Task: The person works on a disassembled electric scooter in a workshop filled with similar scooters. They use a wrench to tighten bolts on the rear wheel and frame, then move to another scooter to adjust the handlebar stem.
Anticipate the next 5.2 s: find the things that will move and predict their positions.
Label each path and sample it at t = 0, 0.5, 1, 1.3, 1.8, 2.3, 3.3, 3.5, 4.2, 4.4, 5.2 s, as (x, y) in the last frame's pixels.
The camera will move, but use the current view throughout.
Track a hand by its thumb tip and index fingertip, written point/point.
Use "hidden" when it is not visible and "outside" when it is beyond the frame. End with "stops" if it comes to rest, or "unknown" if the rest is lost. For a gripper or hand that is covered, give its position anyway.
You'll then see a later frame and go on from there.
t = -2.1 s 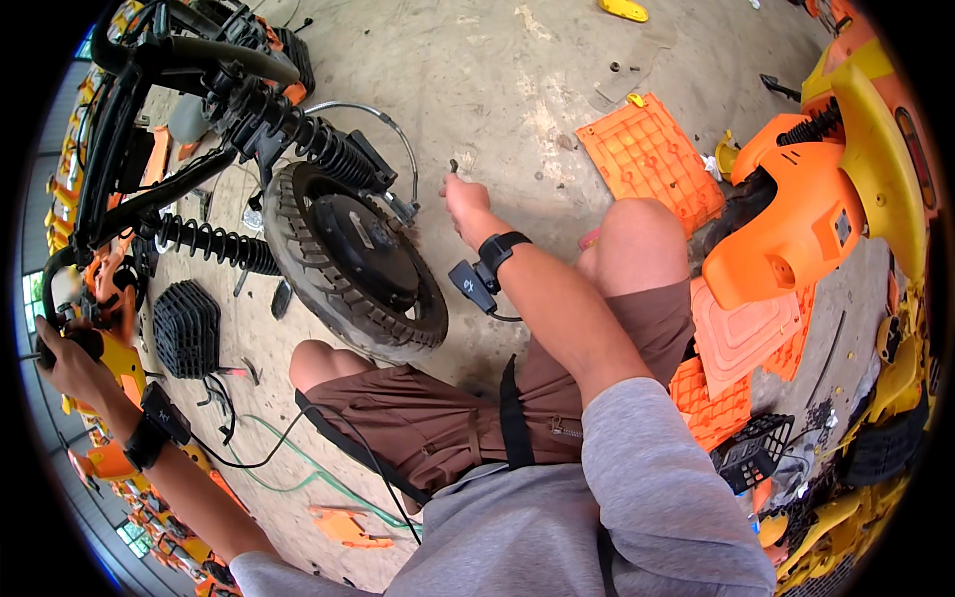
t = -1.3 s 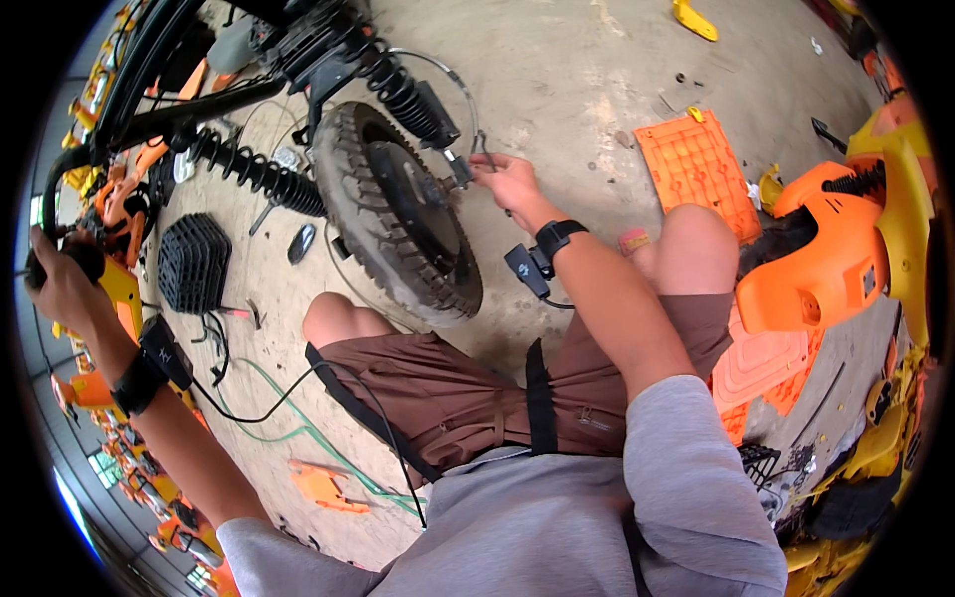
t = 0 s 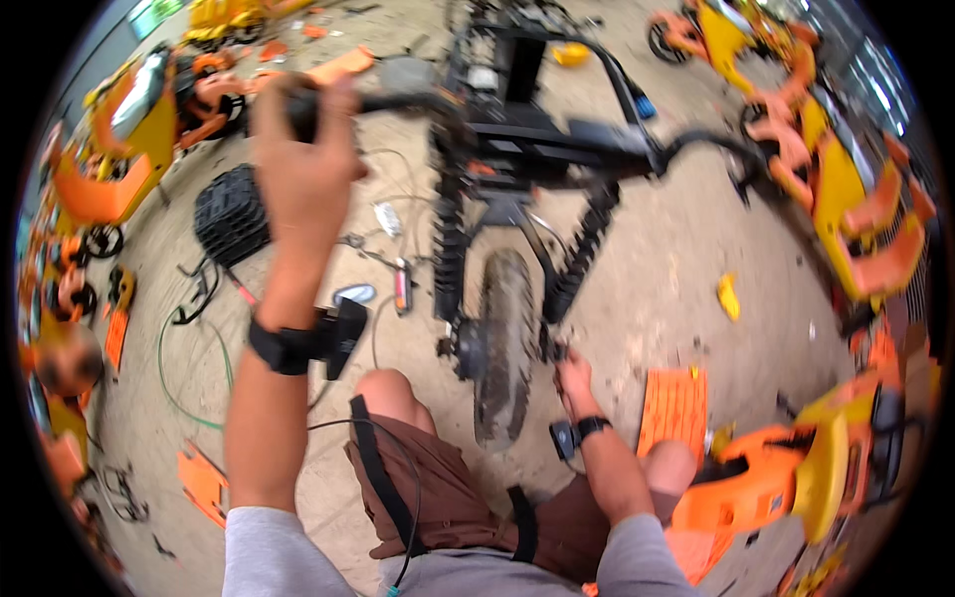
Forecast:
screwdriver with red and black handle: hidden (415, 34) (406, 30) (406, 37) (360, 120) (223, 277) (275, 428) (286, 458) (351, 499) (373, 500) (359, 477)
left hand: (352, 80)/(327, 95) (370, 87)/(337, 91) (370, 87)/(337, 98) (367, 87)/(334, 99) (367, 104)/(342, 113) (268, 288)/(259, 261) (289, 450)/(281, 435) (302, 467)/(299, 454) (363, 508)/(347, 494) (382, 510)/(372, 500) (398, 596)/(383, 585)
right hand: (555, 355)/(554, 344) (675, 370)/(680, 360) (657, 363)/(661, 355) (659, 380)/(661, 372) (704, 359)/(702, 325) (503, 191)/(543, 139) (439, 164)/(469, 120) (497, 174)/(524, 127) (521, 202)/(526, 133) (552, 160)/(549, 107) (535, 220)/(548, 119)

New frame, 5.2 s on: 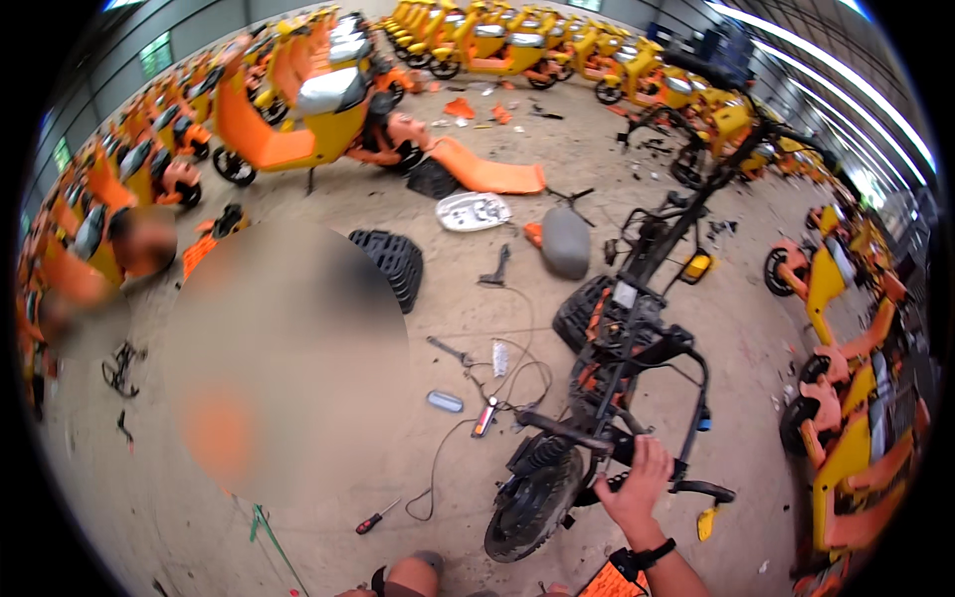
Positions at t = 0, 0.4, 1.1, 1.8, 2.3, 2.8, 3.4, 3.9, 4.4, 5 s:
left hand: outside outside outside outside outside outside outside (488, 588)/(486, 581) (624, 570)/(617, 555) (684, 544)/(673, 531)
right hand: (605, 477)/(641, 438) (600, 489)/(630, 441) outside (632, 594)/(624, 594) (641, 590)/(637, 590) outside outside outside (750, 587)/(742, 587) (800, 494)/(791, 497)

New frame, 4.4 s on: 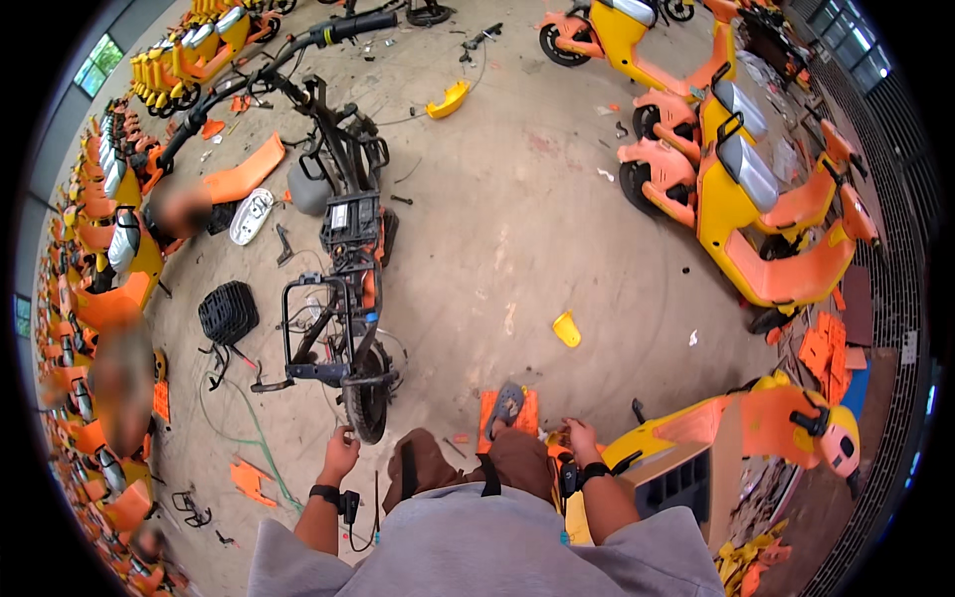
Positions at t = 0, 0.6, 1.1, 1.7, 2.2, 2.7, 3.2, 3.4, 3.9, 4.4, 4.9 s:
left hand: (355, 441)/(352, 431) (411, 409)/(398, 401) (441, 308)/(441, 316) (491, 145)/(490, 153) (434, 83)/(435, 87) (449, 53)/(446, 55) (465, 4)/(465, 8) outside (467, 5)/(468, 10) outside outside/(537, 3)
right hand: (568, 420)/(562, 419) (610, 301)/(606, 303) (587, 197)/(583, 202) (614, 104)/(609, 106) (601, 75)/(597, 79) (579, 32)/(578, 37) (574, 9)/(573, 14) (574, 16)/(574, 20) outside outside outside

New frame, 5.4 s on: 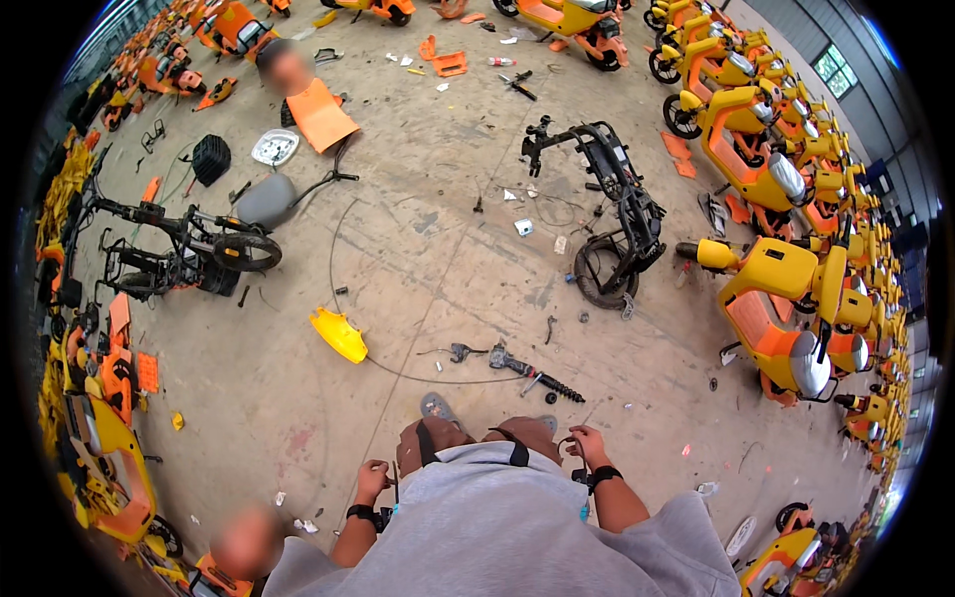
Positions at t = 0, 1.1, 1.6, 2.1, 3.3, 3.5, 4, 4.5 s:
left hand: (386, 464)/(386, 465) (420, 507)/(427, 508) (416, 510)/(421, 509) (359, 491)/(365, 491) (171, 441)/(175, 441) (173, 442)/(177, 441) (136, 440)/(139, 440) (108, 404)/(110, 406)
right hand: (574, 431)/(569, 429) (493, 341)/(491, 343) (514, 337)/(511, 341) (452, 330)/(448, 334) (186, 284)/(188, 287) (182, 296)/(183, 298) (152, 326)/(156, 327) (110, 295)/(117, 299)

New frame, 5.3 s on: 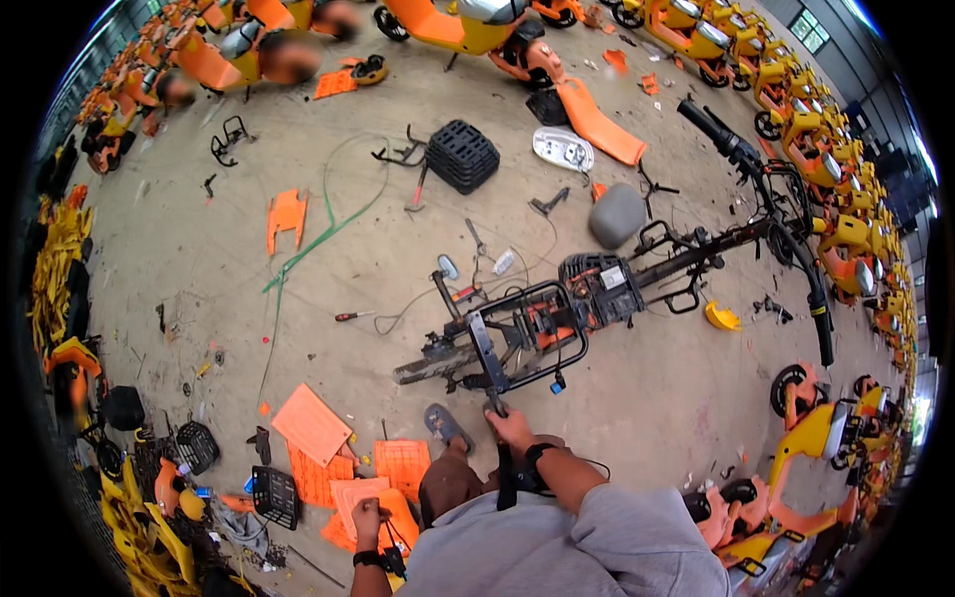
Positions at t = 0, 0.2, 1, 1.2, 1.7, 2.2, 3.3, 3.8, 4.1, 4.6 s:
left hand: (376, 499)/(381, 500) (365, 491)/(369, 493) (388, 426)/(387, 431) (404, 415)/(402, 418) (391, 415)/(389, 416) (433, 418)/(431, 415) (687, 382)/(680, 380) (774, 330)/(768, 329) (789, 330)/(785, 329) (825, 289)/(821, 288)
right hand: (491, 412)/(497, 423) (490, 412)/(496, 422) (483, 404)/(488, 408) (487, 396)/(485, 407) (484, 391)/(479, 406) (532, 429)/(530, 427) (728, 495)/(728, 492) (766, 450)/(761, 452) (813, 426)/(811, 427) (826, 400)/(824, 403)

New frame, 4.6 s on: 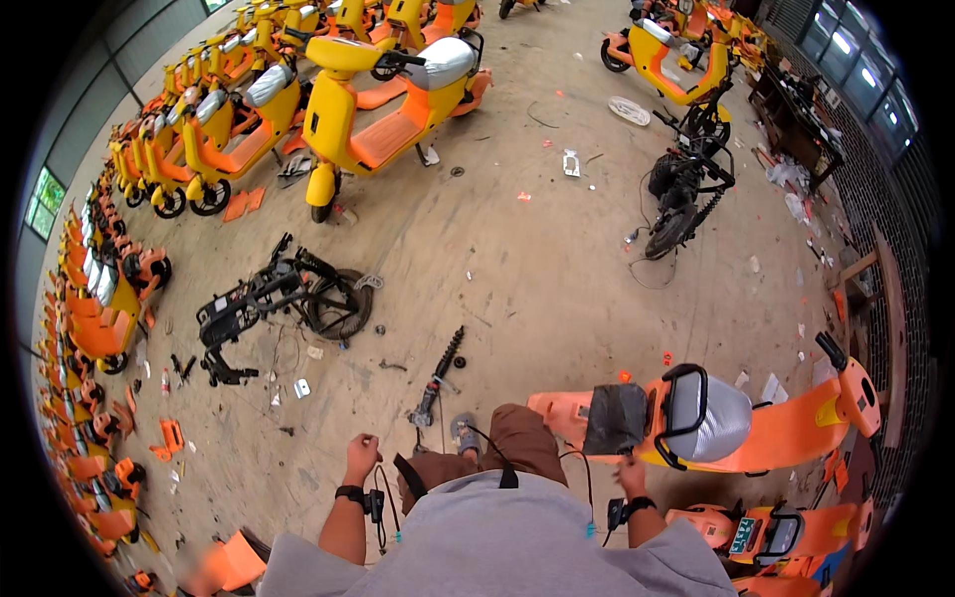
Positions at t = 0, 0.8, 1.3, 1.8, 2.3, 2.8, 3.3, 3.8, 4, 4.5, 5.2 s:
red-handled ratchet wrench: hidden (683, 155) (683, 155) (683, 155) (691, 153) (638, 132) (555, 145) (523, 168) (497, 175) (402, 277) (268, 413)
left hand: (378, 440)/(378, 442) (485, 215)/(484, 220) (502, 172)/(501, 178) (540, 137)/(537, 145) (583, 122)/(579, 131) (594, 154)/(593, 162) (656, 288)/(654, 292) (643, 259)/(643, 265) (603, 287)/(601, 291) (588, 331)/(585, 328) (550, 438)/(549, 433)
right hand: (622, 464)/(626, 460) (642, 248)/(639, 251) (645, 206)/(642, 210) (662, 158)/(659, 161) (682, 158)/(679, 159) (642, 144)/(646, 146) (567, 146)/(573, 142) (531, 164)/(534, 157) (510, 168)/(512, 167) (408, 272)/(412, 261) (297, 412)/(302, 402)

